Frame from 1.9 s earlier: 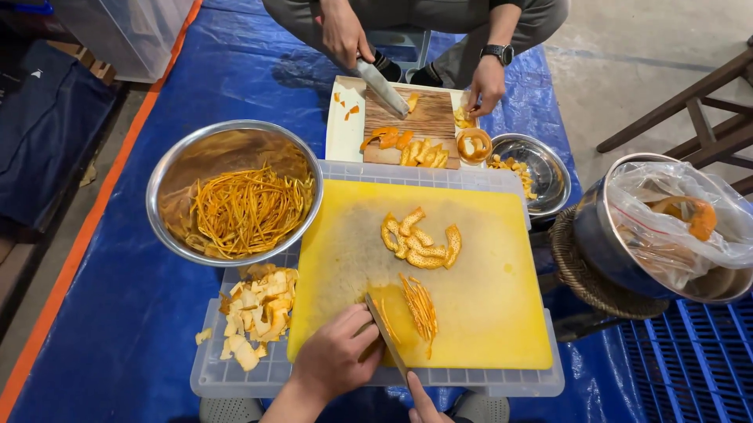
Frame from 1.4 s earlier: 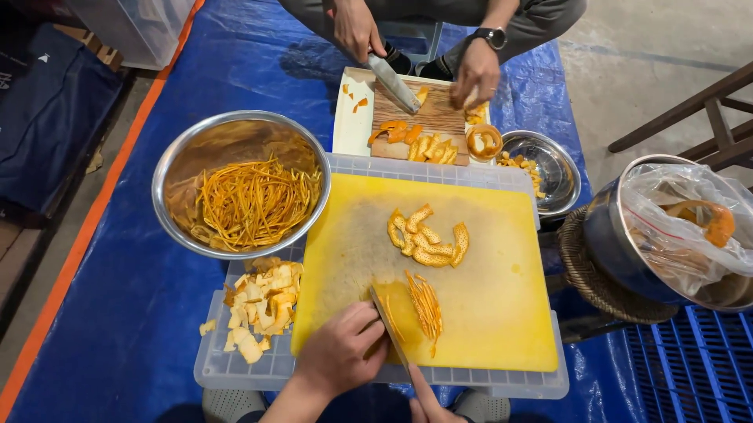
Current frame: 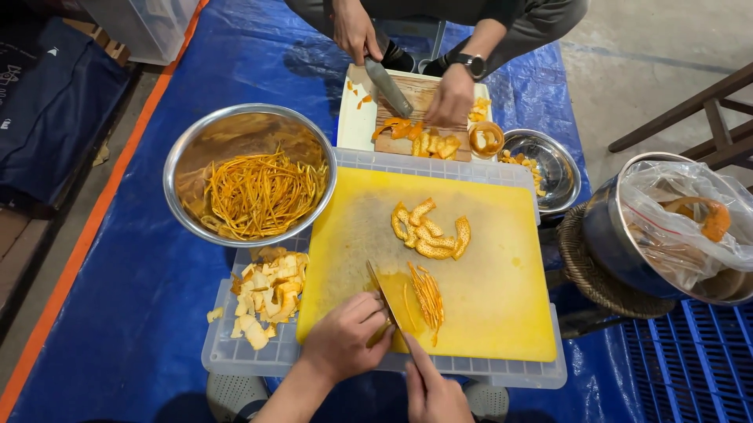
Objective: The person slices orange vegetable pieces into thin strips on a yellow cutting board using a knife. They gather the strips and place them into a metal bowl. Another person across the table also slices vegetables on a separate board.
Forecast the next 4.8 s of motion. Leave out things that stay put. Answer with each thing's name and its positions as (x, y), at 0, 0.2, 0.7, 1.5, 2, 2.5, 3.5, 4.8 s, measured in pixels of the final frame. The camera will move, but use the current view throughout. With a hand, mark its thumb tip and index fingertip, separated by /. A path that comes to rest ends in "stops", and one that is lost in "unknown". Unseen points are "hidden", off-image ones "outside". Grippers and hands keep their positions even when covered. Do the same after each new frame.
kitchen knife with wooden handle: (393, 314) (400, 314) (398, 315) (402, 320) (402, 320) (397, 317) (404, 315) (404, 333)
right hand: (407, 368)/(407, 331) (417, 363)/(413, 338) (420, 368)/(414, 335) (433, 387)/(418, 360) (420, 367)/(410, 339) (418, 369)/(412, 337) (423, 359)/(414, 337) (430, 382)/(417, 355)

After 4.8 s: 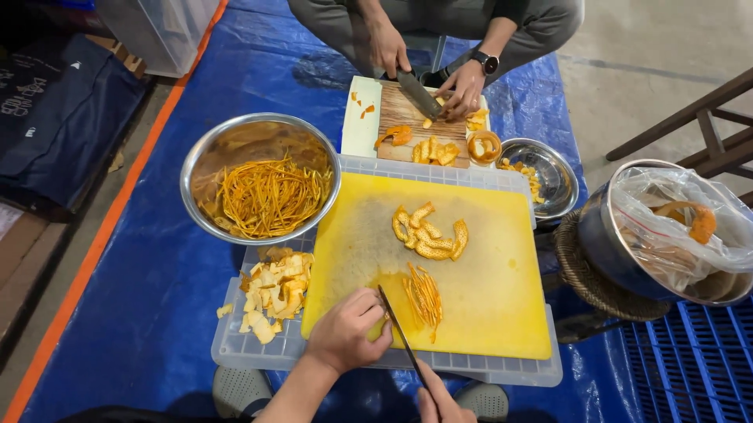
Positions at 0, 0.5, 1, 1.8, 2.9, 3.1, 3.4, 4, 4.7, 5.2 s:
kitchen knife with wooden handle: (402, 337) (415, 326) (396, 323) (394, 325) (395, 324) (394, 323) (386, 306) (406, 322) (396, 320) (407, 330)
right hand: (428, 387)/(415, 360) (433, 373)/(421, 350) (417, 373)/(412, 344) (412, 376)/(408, 344) (412, 375)/(410, 344) (409, 373)/(409, 343) (395, 354)/(399, 323) (421, 371)/(414, 347) (409, 371)/(409, 340) (428, 376)/(418, 355)

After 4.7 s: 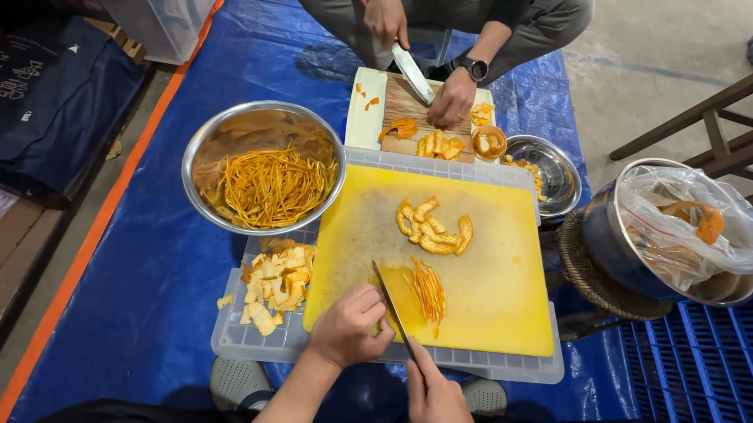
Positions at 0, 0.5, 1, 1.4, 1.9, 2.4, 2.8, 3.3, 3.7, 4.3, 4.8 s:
kitchen knife with wooden handle: (397, 314) (408, 325) (399, 318) (399, 318) (396, 308) (406, 319) (407, 319) (398, 317) stops
right hand: (409, 365)/(409, 334) (428, 370)/(418, 349) (419, 367)/(412, 341) (416, 367)/(413, 338) (410, 356)/(406, 330) (427, 367)/(420, 345) (428, 367)/(421, 344) (419, 365)/(412, 342) (416, 364)/(411, 338) (416, 365)/(413, 336) (411, 361)/(410, 332)

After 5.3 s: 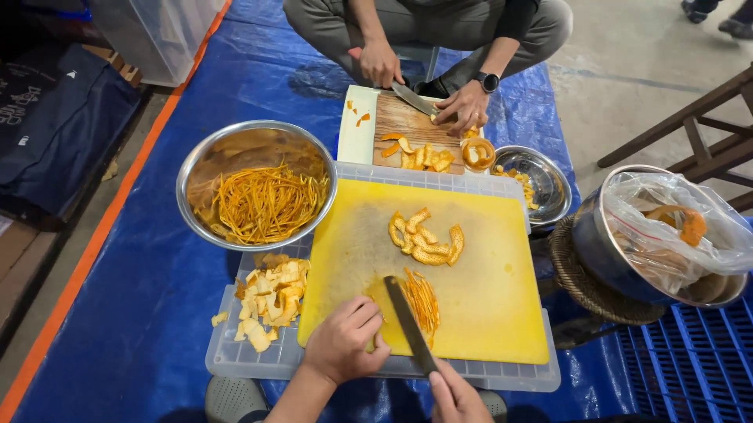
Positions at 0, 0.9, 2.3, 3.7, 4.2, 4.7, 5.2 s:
kitchen knife with wooden handle: (411, 329) (399, 328) (394, 309) hidden hidden (384, 299) (299, 216)
bunch of thin orange strips: (421, 303) (423, 299) (376, 271) hidden hidden hidden hidden
small pinch of orange peel scraps: hidden hidden hidden (381, 273) (373, 249) (368, 262) (243, 172)
left hand: (374, 336)/(378, 327) (401, 300)/(388, 310) (386, 275)/(381, 259) (359, 269)/(388, 243) (374, 287)/(380, 264) (372, 271)/(380, 266) (236, 178)/(243, 193)
right hand: (430, 374)/(416, 356) (401, 375)/(410, 338) (407, 352)/(403, 333) unknown

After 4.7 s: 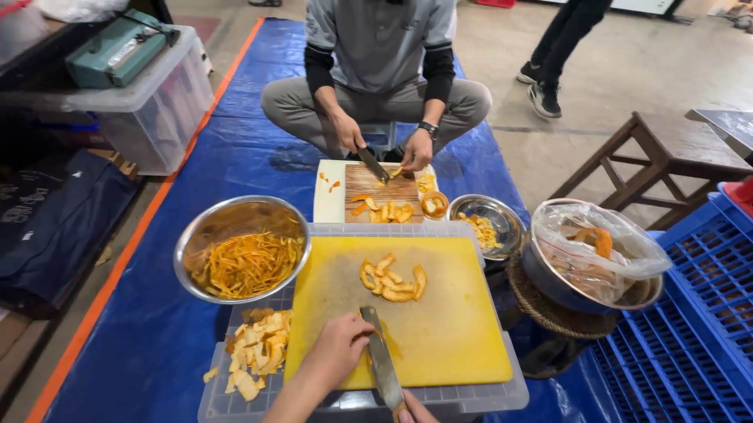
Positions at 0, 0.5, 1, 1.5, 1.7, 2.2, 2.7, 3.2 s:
kitchen knife with wooden handle: (382, 362) (301, 294) (440, 268) (494, 289) (501, 296) (500, 295) stops
small pinch of orange peel scraps: (364, 328) (248, 260) hidden hidden hidden hidden hidden hidden
curved orange peel piece: (400, 287) (400, 287) (400, 287) (400, 315) (399, 311) (397, 302) (349, 262) (372, 274)
left hand: (367, 335)/(374, 329) (242, 265)/(248, 278) (312, 294)/(314, 279) (394, 332)/(394, 317) (380, 327)/(382, 329) (386, 307)/(394, 289) (348, 268)/(350, 266) (360, 265)/(363, 277)
right hand: (402, 410)/(388, 392) (327, 337)/(310, 330) (463, 328)/(462, 300) (509, 354)/(508, 326) (515, 358)/(514, 330) (514, 354)/(515, 329) (512, 354)/(514, 328) (509, 357)/(509, 329)

